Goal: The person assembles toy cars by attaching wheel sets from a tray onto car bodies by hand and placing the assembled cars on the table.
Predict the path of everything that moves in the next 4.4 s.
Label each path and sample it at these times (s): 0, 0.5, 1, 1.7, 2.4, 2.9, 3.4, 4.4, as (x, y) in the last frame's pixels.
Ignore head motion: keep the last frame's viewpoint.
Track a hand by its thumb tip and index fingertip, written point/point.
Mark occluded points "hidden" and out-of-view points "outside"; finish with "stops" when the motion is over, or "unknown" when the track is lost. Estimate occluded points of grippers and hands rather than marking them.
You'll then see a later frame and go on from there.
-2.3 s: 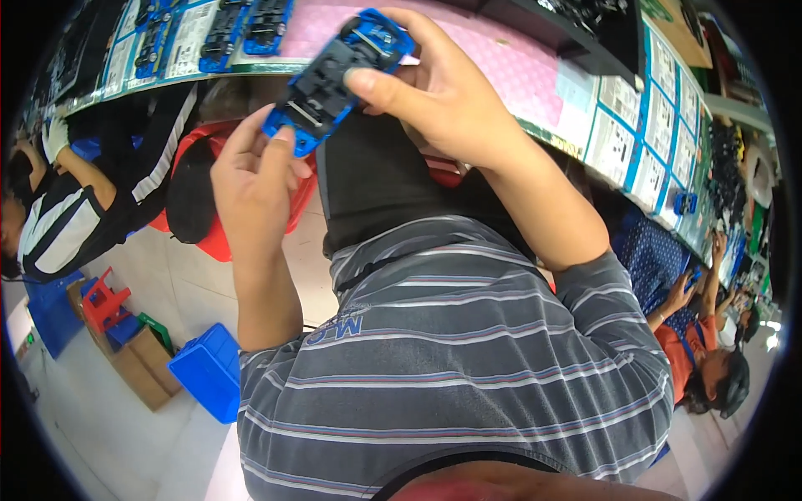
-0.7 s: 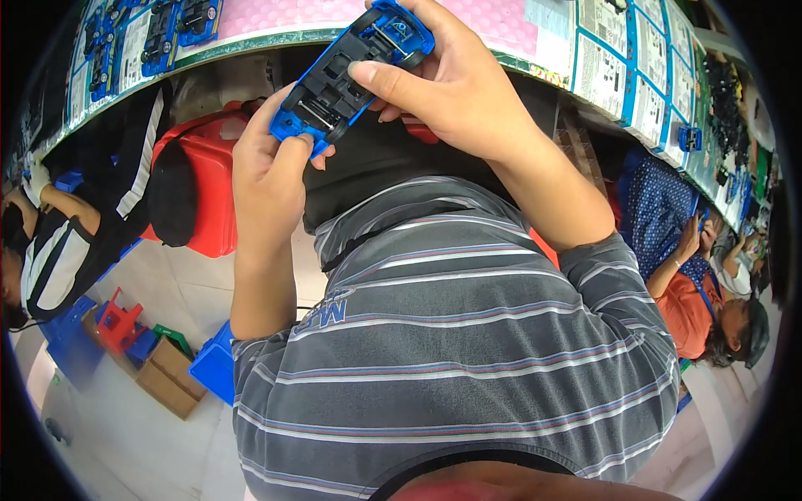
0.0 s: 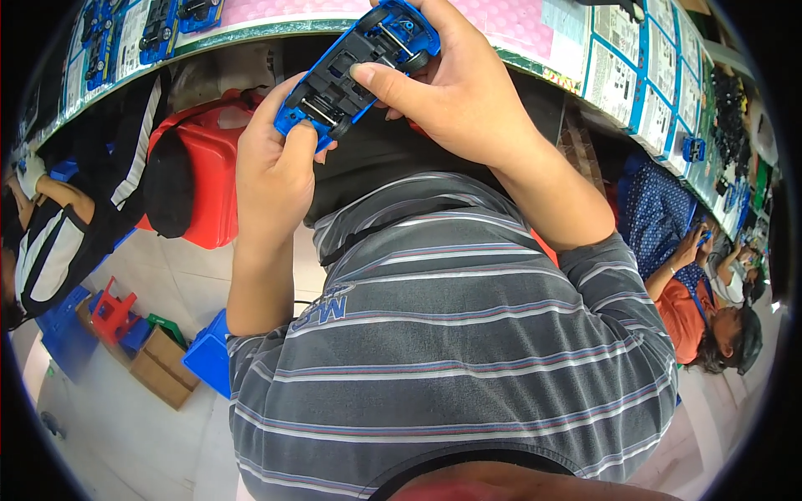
blue toy car body: (355, 73) (363, 69) (365, 63) (363, 55) (108, 59) (132, 53) (125, 38) (125, 38)
blue toy car body: (694, 149) (694, 149) (694, 149) (694, 149) (694, 149) (694, 149) (694, 149) (455, 81)
left hand: (308, 119)/(318, 81) (327, 141)/(321, 82) (311, 111)/(319, 74) (358, 123)/(320, 62) (132, 78)/(127, 88) (121, 62)/(122, 63) (265, 81)/(272, 82) (528, 97)/(533, 67)
right hand: (366, 66)/(387, 7) (372, 61)/(390, 14) (375, 60)/(395, 1) (364, 56)/(383, 8) (509, 2)/outside outside (550, 18)/(551, 5) (636, 31)/outside

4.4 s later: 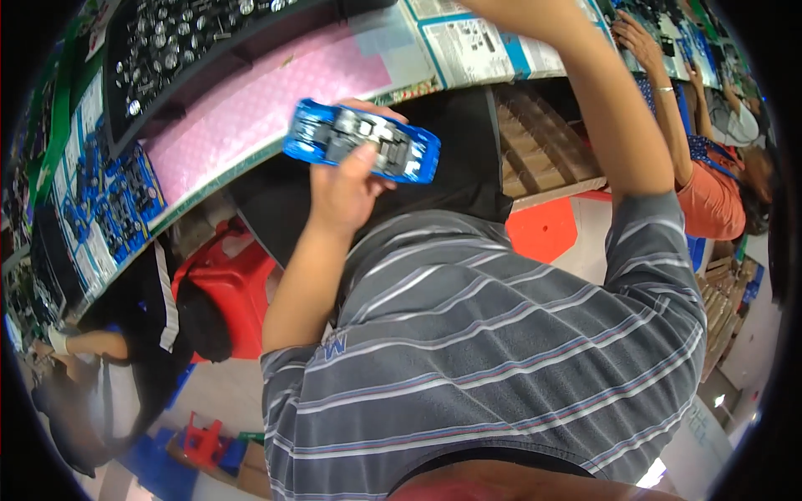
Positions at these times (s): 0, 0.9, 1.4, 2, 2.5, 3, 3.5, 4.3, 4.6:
blue toy car body: (362, 140) (315, 137) (329, 133) (305, 149) (302, 154) (315, 150) (328, 140) (277, 171) (115, 268)
black wheel set on axle: hidden hidden (350, 123) (334, 139) (327, 143) hidden hidden (306, 160) (169, 235)
black wheel set on axle: hidden hidden hidden hidden hidden (348, 40) (288, 159) (242, 184) (133, 267)
left hand: (375, 141)/(378, 105) (306, 139)/(310, 106) (328, 137)/(318, 108) (309, 150)/(297, 122) (296, 149)/(311, 136) (326, 151)/(317, 125) (359, 160)/(350, 141) (277, 184)/(270, 161) (149, 268)/(142, 243)
right hand: outside outside (352, 160)/(333, 94) outside outside (356, 48)/(347, 36) (309, 178)/(282, 138) (325, 184)/(293, 125) (366, 42)/(369, 29)

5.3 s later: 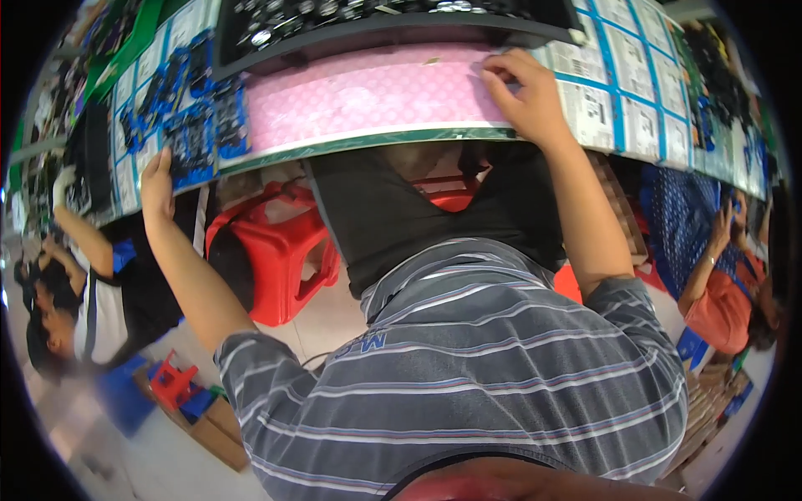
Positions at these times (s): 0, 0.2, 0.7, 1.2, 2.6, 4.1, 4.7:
blue toy car body: (702, 125) (702, 125) (696, 118) (688, 110) (431, 154) (423, 169) (441, 172)
black wheel set on axle: hidden hidden hidden hidden (503, 157) hidden (524, 170)
left hand: (165, 151)/(169, 150) (161, 161)/(162, 159) (253, 188)/(244, 182) (429, 156)/(430, 146) (452, 166)/(438, 112) (454, 176)/(448, 150) (470, 188)/(465, 161)
right hand: (489, 76)/(489, 68) (479, 80)/(480, 71) (625, 87)/(635, 82) (683, 116)/(699, 118) (490, 174)/(484, 147) (476, 182)/(470, 168) (495, 184)/(490, 155)

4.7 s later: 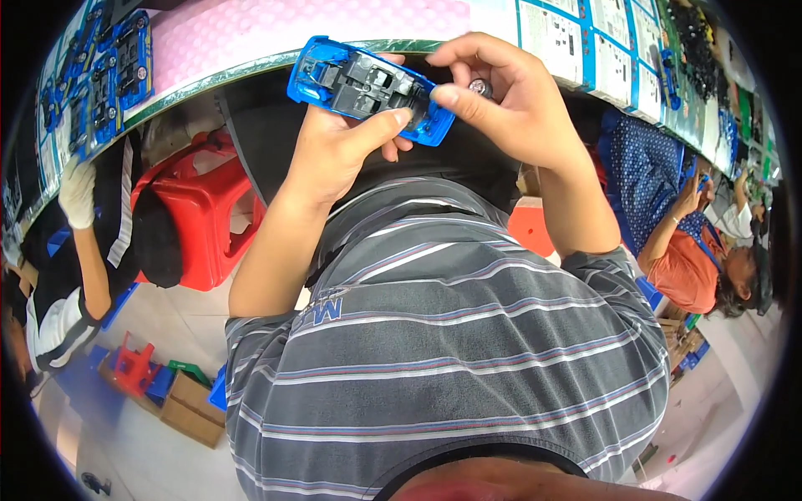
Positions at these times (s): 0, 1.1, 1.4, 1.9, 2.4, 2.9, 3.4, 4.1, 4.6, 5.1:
blue toy car body: (371, 90) (386, 124) (386, 119) (365, 92) (367, 83) (353, 85) (364, 82) (357, 88) (177, 134) (66, 153)
black wheel set on axle: (480, 88) (436, 107) (430, 107) (476, 90) (406, 95) (390, 96) (399, 96) (397, 112) (206, 132) hidden
black wheel set on axle: hidden hidden hidden hidden hidden hidden hidden (322, 72) (135, 141) hidden
left hand: (408, 107)/(402, 77) (410, 142)/(414, 130) (408, 133)/(410, 120) (378, 94)/(384, 67) (382, 86)/(377, 58) (361, 86)/(362, 56) (377, 83)/(378, 59) (385, 93)/(385, 85) (164, 134)/(161, 113) (60, 151)/(58, 151)
right hand: (440, 103)/(435, 69) (432, 161)/(391, 95) (426, 153)/(392, 91) (458, 119)/(456, 63) (423, 110)/(426, 12) outside outside (346, 49)/(374, 36) (447, 20)/(451, 16) (590, 40)/(594, 39)

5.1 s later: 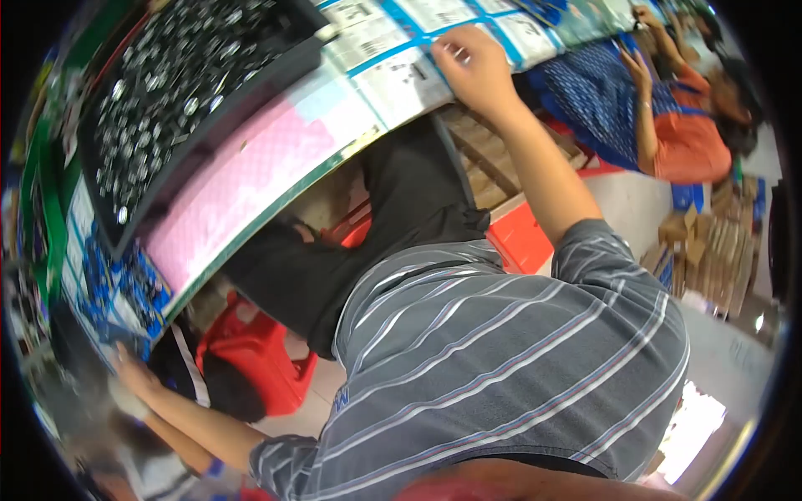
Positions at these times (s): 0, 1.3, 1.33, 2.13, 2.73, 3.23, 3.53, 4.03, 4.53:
blue toy car body: (541, 9) (295, 204) (292, 205) (289, 211) (293, 207) (294, 206) (301, 200) (308, 192) (309, 200)
left hand: (120, 343)/(117, 343) (288, 221)/(279, 183) (286, 223)/(277, 185) (273, 232)/(262, 202) (284, 226)/(273, 199) (281, 232)/(270, 204) (287, 227)/(276, 200) (295, 221)/(285, 194) (296, 225)/(287, 200)
right hand: (438, 50)/(442, 45) (269, 41)/(269, 25) (270, 42)/(268, 28) (288, 86)/(297, 79) (263, 84)/(276, 74) (263, 61)/(262, 54) (261, 59)/(261, 56) (268, 57)/(274, 47) (271, 51)/(268, 39)

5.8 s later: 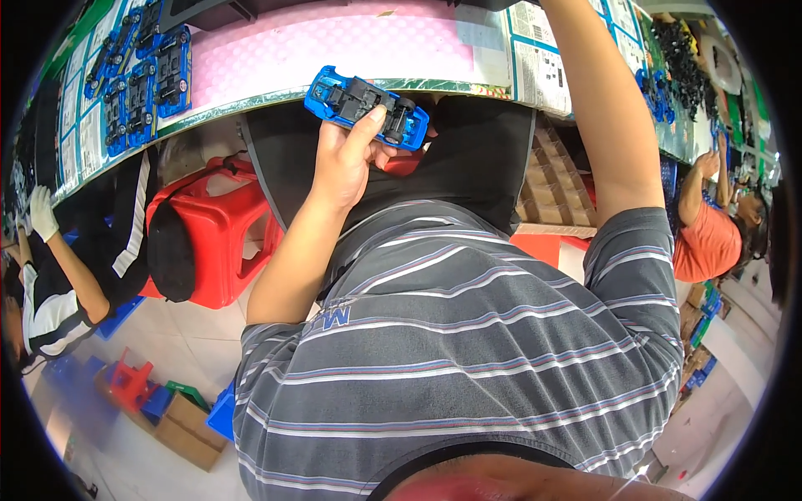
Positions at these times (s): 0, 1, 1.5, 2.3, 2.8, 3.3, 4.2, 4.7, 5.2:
blue toy car body: (366, 108) (367, 114) (148, 169) hidden hidden hidden hidden hidden hidden
blue toy car body: (650, 95) (650, 95) (650, 95) (677, 85) (375, 87) (367, 81) (361, 110) (376, 117) (371, 117)
black wheel set on axle: hidden hidden hidden hidden hidden hidden (479, 83) (461, 98) (446, 112)
left hand: (379, 108)/(379, 87) (390, 123)/(394, 114) (139, 176)/(143, 175) (105, 121)/(92, 129) (384, 95)/(394, 76) (365, 86)/(365, 55) (379, 119)/(362, 72) (402, 124)/(381, 79) (391, 121)/(379, 86)
right hand: outside (371, 117)/(363, 62) (563, 69)/(564, 62) (627, 81)/(643, 70) outside outside (488, 76)/(455, 53) (431, 132)/(425, 123) (440, 132)/(424, 111)

